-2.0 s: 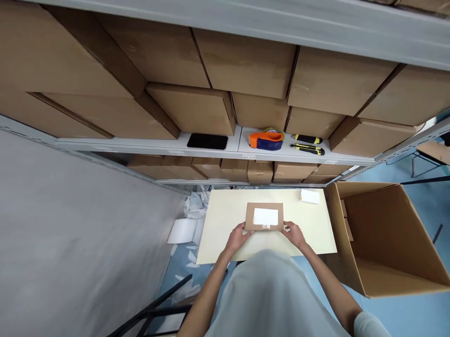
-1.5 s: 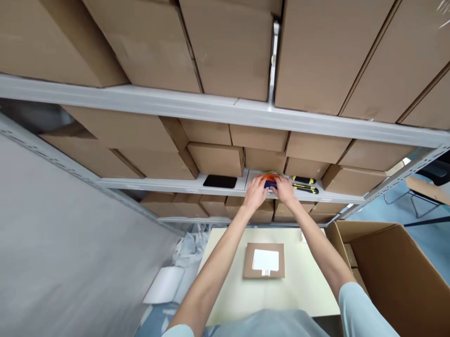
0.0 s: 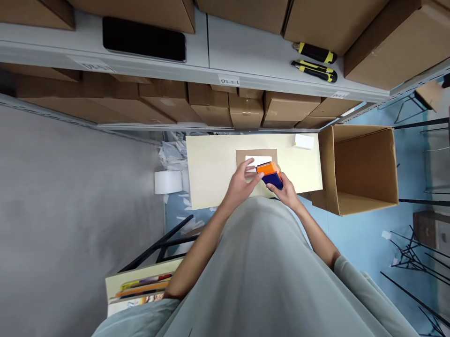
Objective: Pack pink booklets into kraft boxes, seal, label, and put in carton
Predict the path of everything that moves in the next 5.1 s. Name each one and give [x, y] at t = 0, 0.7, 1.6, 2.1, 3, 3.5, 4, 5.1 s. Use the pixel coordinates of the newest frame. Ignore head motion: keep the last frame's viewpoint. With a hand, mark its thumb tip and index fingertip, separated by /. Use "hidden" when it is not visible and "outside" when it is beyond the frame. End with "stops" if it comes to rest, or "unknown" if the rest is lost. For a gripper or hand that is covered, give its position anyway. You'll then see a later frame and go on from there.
small kraft box with white label: [256, 162] [256, 162] [256, 162] [256, 162] [256, 162] [256, 160] hidden [286, 147]
orange and blue tape dispenser: [269, 168] [270, 189] [289, 195] [297, 175] [289, 169] [288, 169] [283, 173] [280, 179]
left hand: [262, 174]/[257, 162] [261, 177]/[264, 176] [280, 196]/[277, 199] [264, 184]/[263, 185] [254, 175]/[248, 174] [249, 166]/[250, 165] unknown

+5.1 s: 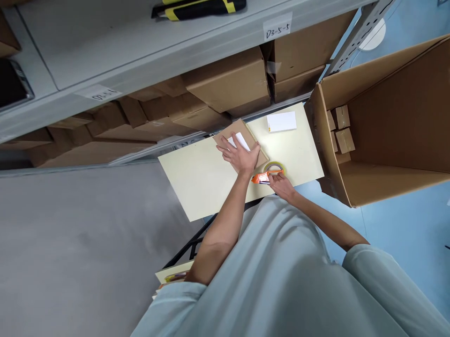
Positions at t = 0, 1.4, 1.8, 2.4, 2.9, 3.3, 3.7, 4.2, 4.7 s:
small kraft box with white label: [240, 145] [251, 175] [254, 176] [252, 175] [242, 168] [247, 171] [252, 176] [246, 182] [249, 183]
orange and blue tape dispenser: [269, 174] [275, 184] [310, 174] [290, 166] [269, 182] [284, 185] [286, 167] [270, 185] [294, 187]
left hand: [257, 144]/[232, 133] [264, 176]/[254, 158] [264, 180]/[258, 162] [260, 190]/[264, 160] [248, 154]/[222, 148] [256, 166]/[237, 151] [265, 176]/[255, 157] [269, 170]/[248, 153] [269, 176]/[254, 159]
right hand: [272, 183]/[270, 178] [280, 191]/[277, 184] [310, 182]/[311, 175] [294, 171]/[291, 166] [275, 189]/[269, 183] [289, 193]/[286, 187] [292, 173]/[288, 168] [275, 190]/[272, 186] [297, 194]/[296, 188]

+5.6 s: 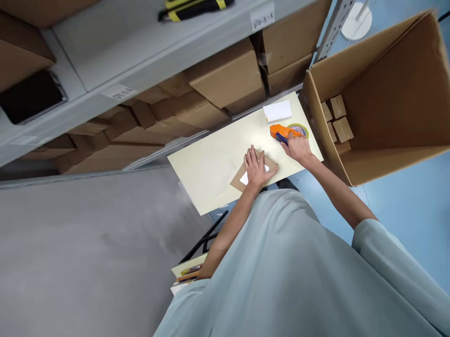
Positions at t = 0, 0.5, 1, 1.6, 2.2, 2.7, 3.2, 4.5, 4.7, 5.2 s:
small kraft box with white label: [254, 173] [245, 177] [245, 177] [249, 173] [251, 168] [250, 164] [249, 164] [225, 165] [225, 165] [250, 157]
orange and blue tape dispenser: [288, 134] [193, 81] [74, 12] [83, 16] stops
left hand: [276, 167]/[262, 151] [214, 129]/[197, 92] [134, 79]/[103, 34] [241, 191]/[230, 186] [236, 184]/[233, 179] [233, 170]/[230, 167] [233, 170]/[229, 167] [214, 175]/[209, 171] [218, 181]/[210, 170] [222, 177]/[228, 156]
right hand: [280, 143]/[291, 132] [209, 104]/[204, 81] [97, 32]/[93, 13] [274, 148]/[273, 146] [277, 162]/[271, 153] [269, 153]/[269, 149] [274, 150]/[270, 145] [233, 163]/[248, 149] [234, 169]/[253, 150] [270, 164]/[279, 154]

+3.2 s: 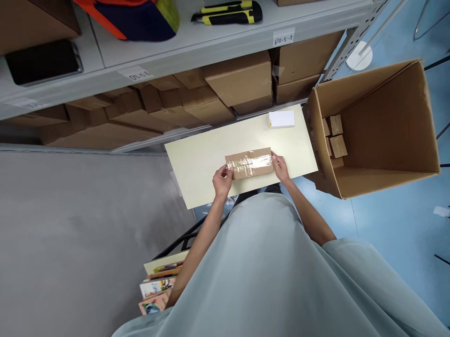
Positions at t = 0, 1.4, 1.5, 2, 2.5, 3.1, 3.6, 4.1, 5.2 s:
small kraft box with white label: [249, 164] [223, 162] [222, 162] [250, 157] [353, 141] [379, 157] [350, 162] [341, 164] [317, 164]
left hand: [231, 168]/[228, 165] [212, 170]/[208, 166] [216, 176]/[209, 165] [221, 172]/[230, 153] [305, 149]/[313, 132] [342, 151]/[352, 147] [329, 153]/[334, 150] [322, 157]/[326, 154] [304, 161]/[302, 160]
right hand: [275, 154]/[271, 150] [234, 160]/[250, 150] [234, 166]/[254, 152] [270, 166]/[279, 159] [362, 157]/[362, 153] [377, 173]/[378, 175] [339, 177]/[338, 181] [331, 176]/[332, 180] [311, 172]/[309, 175]

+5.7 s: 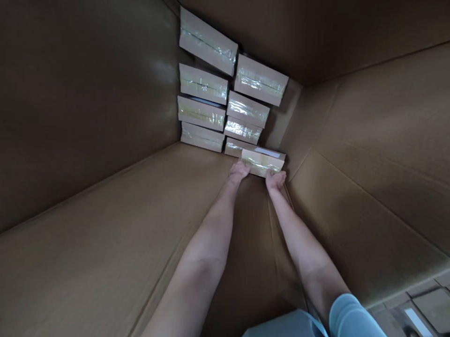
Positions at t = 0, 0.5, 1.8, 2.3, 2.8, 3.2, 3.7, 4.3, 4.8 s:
small kraft box with white label: [263, 162] [265, 159] [261, 152] [269, 141] [268, 149] [268, 149] hidden hidden hidden
right hand: [269, 170]/[276, 171] [263, 172]/[270, 170] [273, 160]/[276, 156] [280, 138]/[283, 128] [274, 157]/[278, 149] [263, 199]/[258, 189] outside outside outside

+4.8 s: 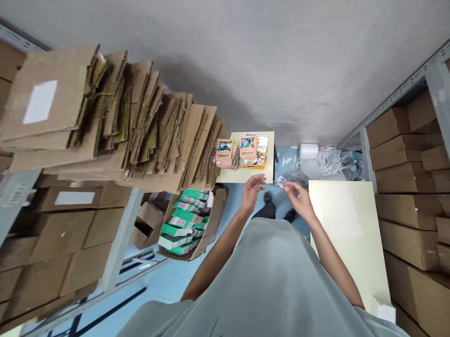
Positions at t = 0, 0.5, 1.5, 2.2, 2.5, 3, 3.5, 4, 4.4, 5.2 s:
pink booklet: [248, 147] [248, 147] [244, 152] [305, 203] [336, 247] [371, 271] [373, 247] [367, 239] [364, 239] [394, 270]
left hand: [263, 185]/[264, 177] [229, 147]/[229, 146] [233, 142]/[234, 144] [311, 179]/[313, 180] [358, 237]/[359, 227] [386, 283]/[373, 269] [389, 246]/[378, 242] [370, 231]/[367, 229] [374, 228]/[374, 231] [393, 275]/[395, 272]
right hand: [286, 188]/[282, 186] [254, 153]/[253, 152] [247, 153]/[246, 155] [311, 209]/[309, 208] [354, 258]/[349, 255] [403, 297]/[401, 293] [385, 269]/[376, 261] [381, 256]/[373, 253] [383, 259]/[377, 255] [414, 293]/[392, 274]

